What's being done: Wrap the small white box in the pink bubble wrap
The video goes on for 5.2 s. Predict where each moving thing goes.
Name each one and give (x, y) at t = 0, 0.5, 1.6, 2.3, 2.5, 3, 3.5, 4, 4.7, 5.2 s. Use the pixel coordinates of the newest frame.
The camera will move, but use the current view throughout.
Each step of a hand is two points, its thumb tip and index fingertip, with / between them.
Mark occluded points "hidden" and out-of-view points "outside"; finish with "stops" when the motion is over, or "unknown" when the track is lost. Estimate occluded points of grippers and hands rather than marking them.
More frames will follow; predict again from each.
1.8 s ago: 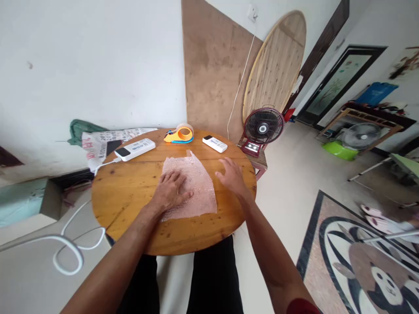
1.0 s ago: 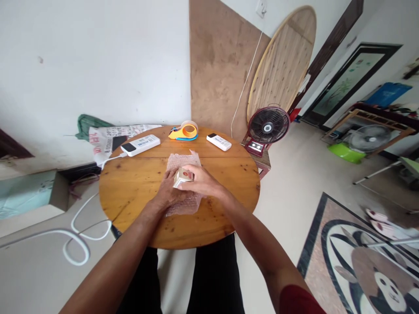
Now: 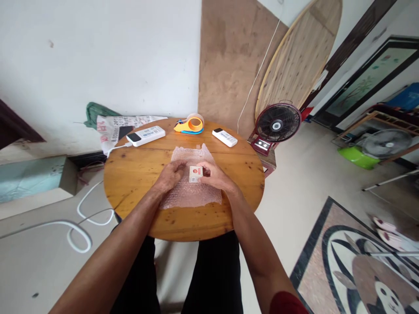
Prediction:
pink bubble wrap sheet: (192, 181) (192, 181) (194, 179) (197, 167) (196, 167) (194, 171) stops
left hand: (183, 171)/(189, 164) (181, 172)/(188, 164) (179, 205)/(186, 199) (192, 167)/(189, 168) unknown
right hand: (199, 181)/(195, 169) (199, 181)/(196, 171) (197, 180)/(195, 169) (206, 170)/(203, 160) (203, 168)/(203, 167) (202, 172)/(203, 173) (203, 172)/(205, 173) (195, 174)/(194, 173) stops

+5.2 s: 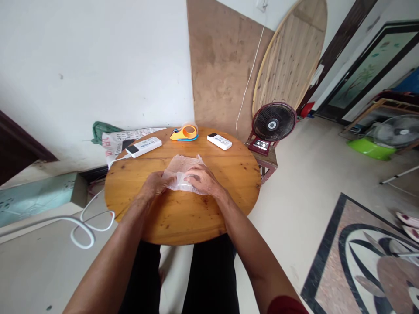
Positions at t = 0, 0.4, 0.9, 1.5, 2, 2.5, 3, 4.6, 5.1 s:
pink bubble wrap sheet: (184, 175) (190, 174) (193, 174) (193, 176) (192, 174) (193, 176) (191, 175) stops
left hand: (175, 178)/(170, 183) (181, 176)/(179, 179) (184, 183)/(187, 183) (186, 181)/(188, 182) (192, 183)/(191, 187) (191, 184)/(192, 184) (190, 184)/(192, 184) (191, 184)/(195, 180) (192, 184)/(195, 181)
right hand: (186, 179)/(184, 178) (186, 179)/(185, 178) (194, 174)/(190, 174) (198, 171)/(193, 172) (204, 165)/(200, 165) (208, 169)/(206, 167) (208, 180)/(205, 182) (199, 177)/(200, 165) (200, 183)/(200, 172)

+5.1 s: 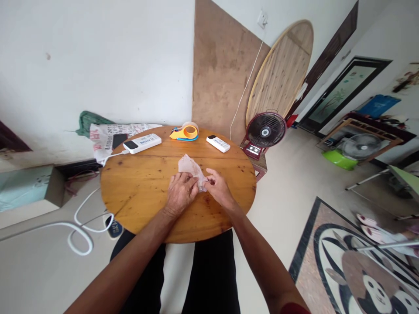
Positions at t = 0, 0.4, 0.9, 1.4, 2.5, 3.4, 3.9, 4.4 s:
right hand: (204, 183)/(203, 172) (204, 177)/(201, 178) (208, 184)/(207, 182) (201, 180)/(200, 183) (200, 187)/(192, 185) (201, 192)/(192, 190) (200, 196)/(193, 186) (205, 173)/(202, 175)

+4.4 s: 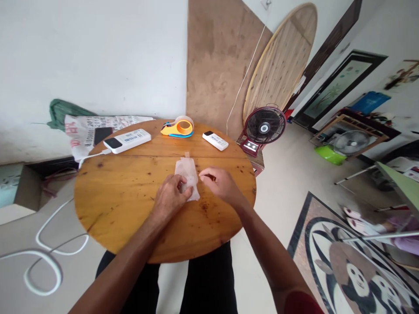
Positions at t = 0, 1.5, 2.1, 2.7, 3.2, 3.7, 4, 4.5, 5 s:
small white box: (189, 188) (188, 188) (189, 189) (189, 187) (188, 187) (187, 189) (189, 192) (188, 200) (188, 201)
pink bubble wrap sheet: (187, 179) (187, 178) (188, 177) (186, 176) (186, 177) (187, 181) (188, 188) (188, 197) (188, 199)
left hand: (190, 188)/(186, 184) (190, 188)/(190, 184) (190, 187)/(190, 185) (190, 188)/(189, 186) (189, 188)/(189, 185) (188, 187)/(175, 175) (187, 188)/(183, 181) (183, 205)/(188, 190) (179, 205)/(188, 191)
right hand: (203, 180)/(199, 182) (192, 172)/(193, 173) (183, 176)/(187, 176) (183, 171)/(187, 173) (184, 172)/(183, 170) (187, 180)/(185, 178) (189, 187)/(185, 183) (194, 194)/(186, 191) (197, 208)/(188, 190)

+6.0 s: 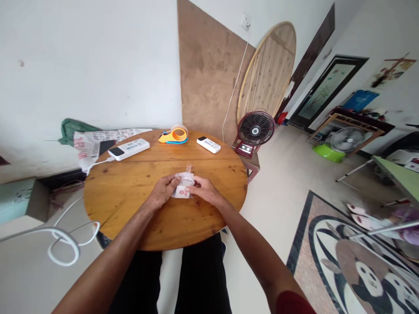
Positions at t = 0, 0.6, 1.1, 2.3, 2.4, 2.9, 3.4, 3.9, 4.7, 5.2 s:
left hand: (184, 178)/(185, 181) (186, 185)/(184, 180) (186, 182)/(186, 179) (184, 186)/(183, 169) (184, 186)/(181, 168) (185, 187)/(184, 170) (184, 190)/(185, 170) (184, 188)/(188, 178) (184, 182)/(186, 176) (183, 178)/(188, 175)
right hand: (185, 189)/(183, 182) (184, 191)/(183, 181) (185, 187)/(184, 178) (187, 186)/(184, 176) (187, 186)/(186, 174) (189, 180)/(187, 176) (187, 171)/(186, 177) (186, 180)/(182, 184) (189, 181)/(181, 178) (183, 190)/(181, 179)

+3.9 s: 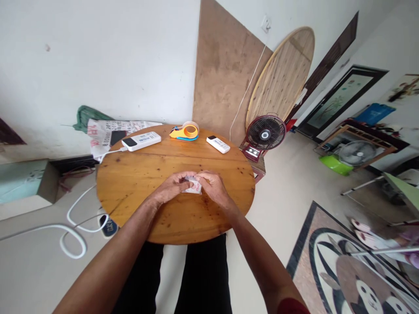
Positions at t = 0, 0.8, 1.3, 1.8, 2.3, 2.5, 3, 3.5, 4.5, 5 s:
left hand: (196, 185)/(199, 176) (196, 179)/(197, 173) (196, 175)/(198, 172) (194, 173)/(195, 178) (193, 176)/(194, 174) (195, 172)/(193, 178) (197, 177)/(195, 174) (197, 178)/(195, 174) (195, 175)/(190, 164) (191, 169)/(189, 164)
right hand: (198, 177)/(193, 181) (199, 179)/(192, 175) (193, 187)/(192, 176) (192, 185)/(191, 178) (193, 185)/(191, 180) (192, 186)/(190, 180) (201, 181)/(200, 173) (199, 178)/(199, 171) (196, 172)/(195, 176) (198, 170)/(195, 173)

